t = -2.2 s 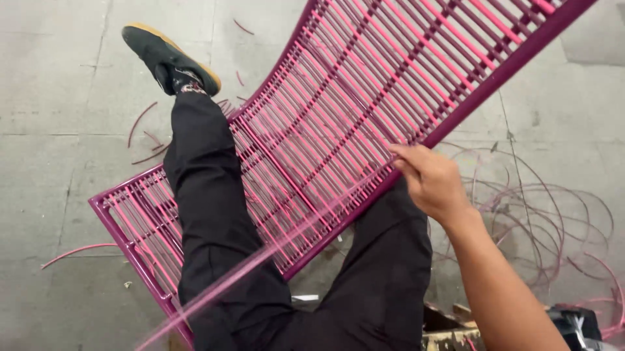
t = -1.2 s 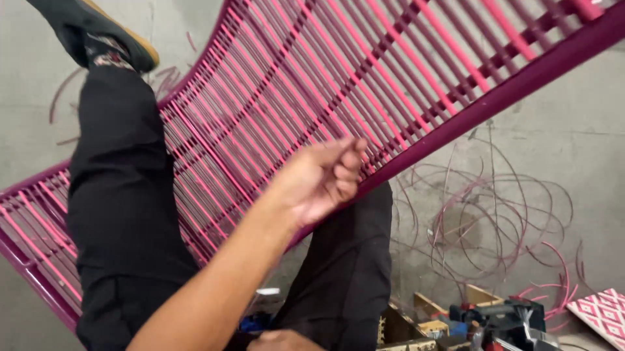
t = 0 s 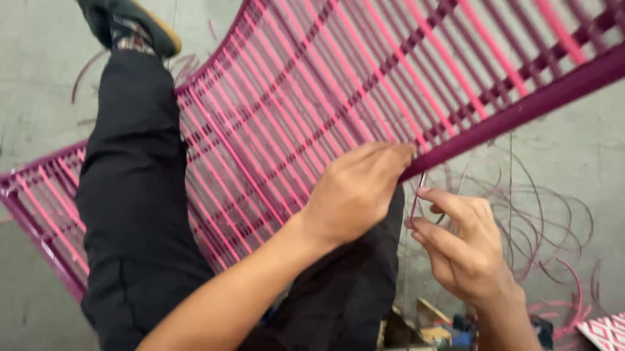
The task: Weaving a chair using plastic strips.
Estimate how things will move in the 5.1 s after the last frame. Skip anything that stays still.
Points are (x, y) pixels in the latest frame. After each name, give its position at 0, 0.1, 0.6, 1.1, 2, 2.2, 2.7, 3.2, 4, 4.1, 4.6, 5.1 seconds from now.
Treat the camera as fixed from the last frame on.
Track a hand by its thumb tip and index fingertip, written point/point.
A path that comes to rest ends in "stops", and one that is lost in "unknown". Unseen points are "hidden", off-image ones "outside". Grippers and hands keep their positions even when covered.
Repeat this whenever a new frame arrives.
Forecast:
long purple plastic weaving strip: (414, 205) (413, 211) (231, 255) (226, 233) (290, 304) (228, 346) (206, 264) outside (392, 116) (398, 118) (417, 128) (393, 180)
left hand: (394, 162)/(402, 145) (400, 172)/(412, 151) (395, 176)/(407, 153) (394, 182)/(402, 164) outside unknown
right hand: (420, 223)/(418, 216) (423, 235)/(416, 224) (432, 159)/(430, 143) (432, 170)/(453, 126) (289, 291)/(328, 295) (262, 308)/(274, 282) (362, 192)/(336, 177) (240, 281)/(229, 288) (376, 257)/(362, 244) (443, 208)/(434, 199) (451, 144)/(457, 125) (453, 132)/(450, 117)

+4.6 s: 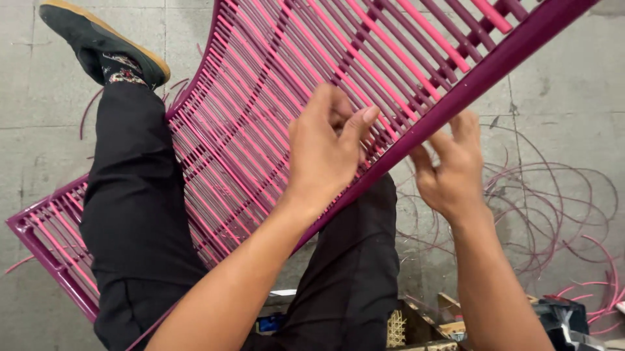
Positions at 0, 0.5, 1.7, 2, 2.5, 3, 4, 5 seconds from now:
long purple plastic weaving strip: (369, 122) (356, 177) (226, 215) (165, 227) (223, 174) (186, 205) (111, 248) (243, 267)
left hand: (372, 103)/(347, 114) (343, 185)/(357, 191) (344, 134)/(337, 132) (358, 159)/(361, 143) (357, 156)/(358, 138) (335, 172)/(328, 159) outside outside
right hand: (411, 134)/(409, 114) (417, 121)/(413, 105) (395, 200)/(391, 196) (405, 211)/(389, 194) (397, 137)/(393, 125) (409, 156)/(430, 114) (247, 239)/(220, 215) (264, 267)/(262, 268)

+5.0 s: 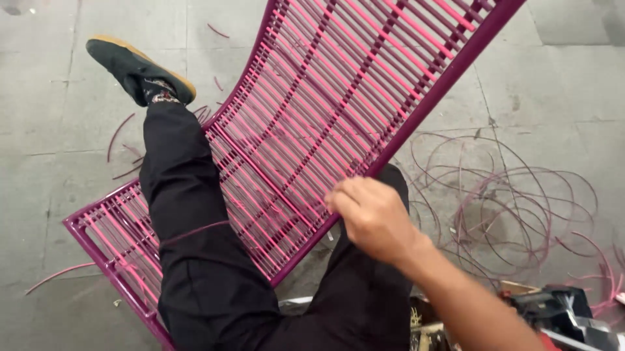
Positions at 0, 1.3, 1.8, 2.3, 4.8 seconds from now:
long purple plastic weaving strip: (317, 205) (382, 99) (434, 127) (294, 128) (269, 244)
left hand: (53, 192)/(80, 173) (386, 78)/(371, 92) (401, 121)/(404, 107) (396, 121)/(401, 99) (232, 162)/(238, 156)
right hand: (334, 204)/(333, 203) (409, 102)/(404, 90) (441, 146)/(434, 135) (423, 113)/(417, 101) (249, 272)/(247, 285)

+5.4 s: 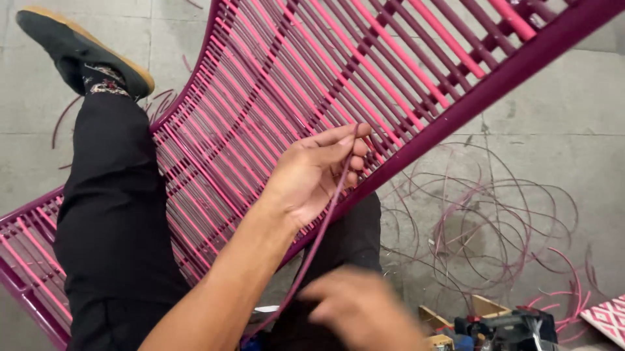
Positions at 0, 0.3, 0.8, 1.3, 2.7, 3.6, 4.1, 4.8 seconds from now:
long purple plastic weaving strip: (334, 200) (333, 209) (329, 219) (395, 223) (154, 205) outside (183, 253) (230, 345)
left hand: (348, 136)/(366, 129) (356, 118)/(334, 128) (357, 110)/(330, 127) (352, 184)/(363, 162) (344, 198)/(349, 187) outside unknown
right hand: (323, 309)/(314, 295) (410, 154)/(409, 133) (381, 140)/(375, 118) (406, 247)/(412, 250) (410, 165)/(440, 129) (279, 269)/(299, 278) (343, 184)/(318, 173) outside

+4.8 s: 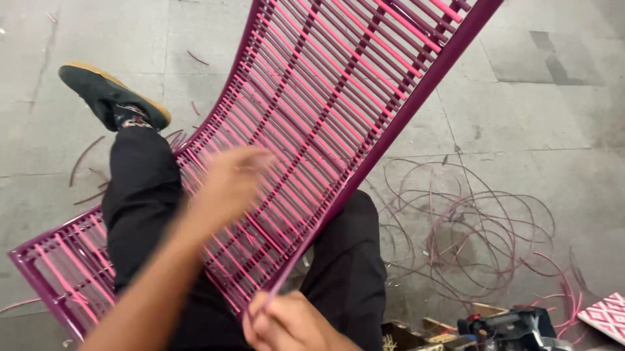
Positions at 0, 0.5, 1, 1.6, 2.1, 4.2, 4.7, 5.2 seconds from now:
long purple plastic weaving strip: (288, 268) (347, 186) (341, 181) (277, 177) (272, 144) (317, 257) (262, 228) (337, 236)
left hand: (251, 174)/(261, 159) (363, 130)/(375, 133) (359, 111)/(356, 113) (366, 123)/(365, 120) (376, 138)/(377, 123) unknown
right hand: (256, 318)/(259, 333) (332, 279)/(321, 267) (406, 130)/(402, 126) (405, 159)/(406, 153) (403, 134)/(399, 122) (323, 234)/(338, 238) (372, 162)/(348, 158) (363, 201)/(354, 206)

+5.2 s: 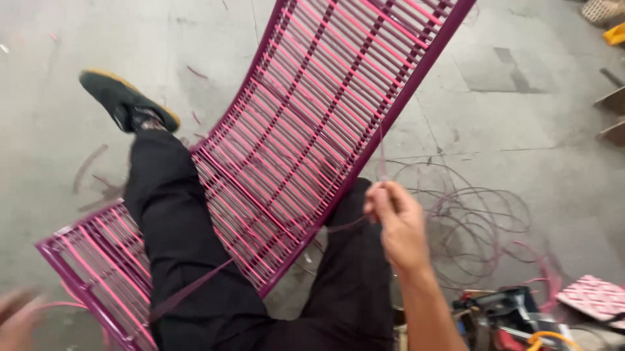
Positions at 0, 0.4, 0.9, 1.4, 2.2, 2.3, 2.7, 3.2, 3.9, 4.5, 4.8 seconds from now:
long purple plastic weaving strip: (352, 224) (383, 176) (371, 175) (374, 173) (382, 188) (381, 205) (348, 205) (353, 192) (368, 120) (396, 152) (283, 139)
right hand: (374, 190)/(366, 195) (412, 219)/(401, 230) (397, 208)/(387, 209) (386, 210)/(374, 214) (390, 255)/(380, 256) (374, 274)/(372, 273) (404, 244)/(397, 230) (391, 120)/(386, 108) (389, 129)/(388, 121) (407, 192)/(407, 186) (410, 138)/(407, 120)

